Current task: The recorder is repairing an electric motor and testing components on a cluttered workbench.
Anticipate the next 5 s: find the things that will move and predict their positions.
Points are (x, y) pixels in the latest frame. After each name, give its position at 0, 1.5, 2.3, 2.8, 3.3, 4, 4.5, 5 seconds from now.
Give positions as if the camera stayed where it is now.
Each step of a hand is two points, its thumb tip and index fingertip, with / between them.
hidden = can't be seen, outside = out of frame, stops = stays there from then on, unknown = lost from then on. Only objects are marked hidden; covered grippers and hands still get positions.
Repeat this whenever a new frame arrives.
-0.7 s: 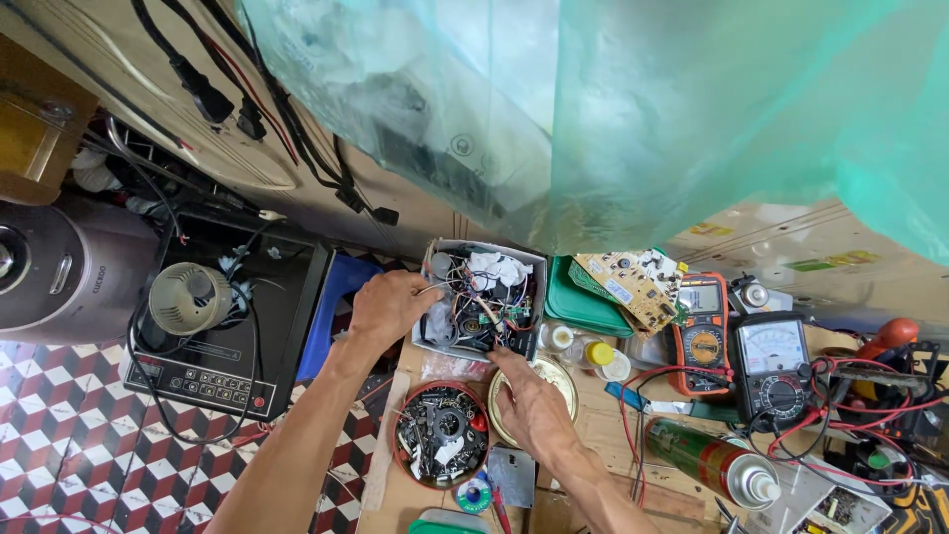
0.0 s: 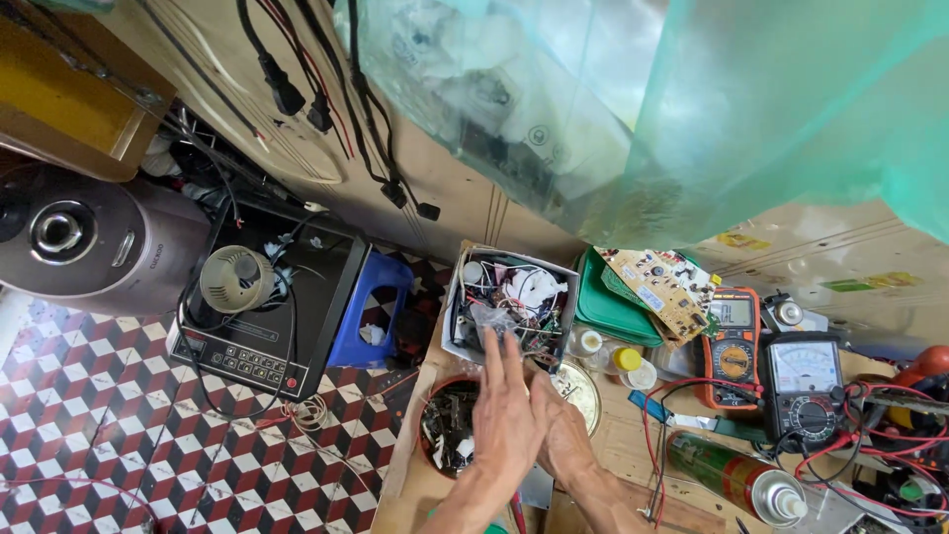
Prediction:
small crumpled clear plastic bag: (491, 317) (482, 325) (493, 356) (494, 375) (495, 374) hidden hidden hidden
left hand: (539, 378)/(502, 334) (463, 332)/(443, 334) (500, 371)/(483, 336) (493, 386)/(482, 351) (497, 389)/(485, 347) (525, 341)/(514, 304) (512, 332)/(472, 299) (536, 345)/(496, 309)
right hand: (517, 409)/(522, 364) (522, 345)/(523, 372) (513, 385)/(517, 378) (512, 396)/(516, 377) (507, 401)/(516, 374) (508, 392)/(516, 373) stops

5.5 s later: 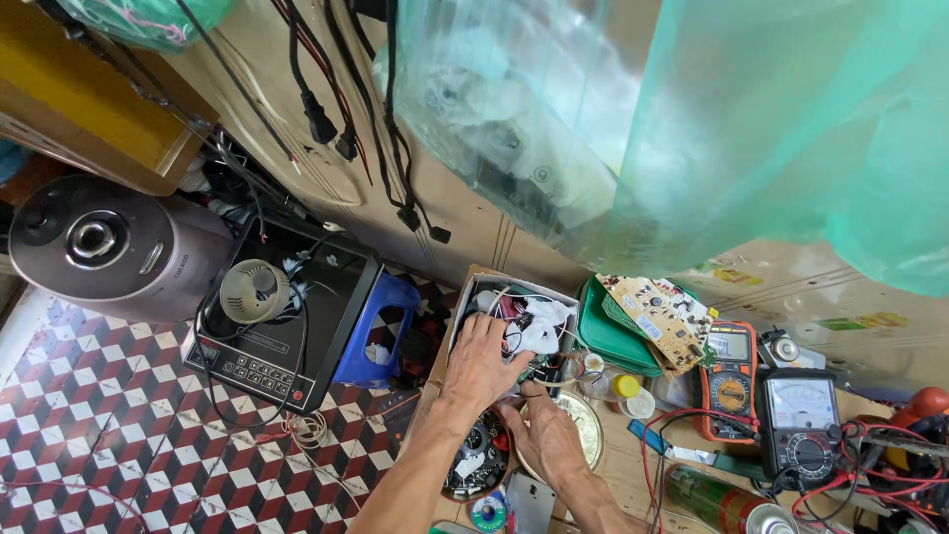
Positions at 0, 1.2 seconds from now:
left hand: (529, 356)/(503, 328) (526, 342)/(529, 323)
right hand: (505, 411)/(520, 395) (515, 432)/(528, 380)

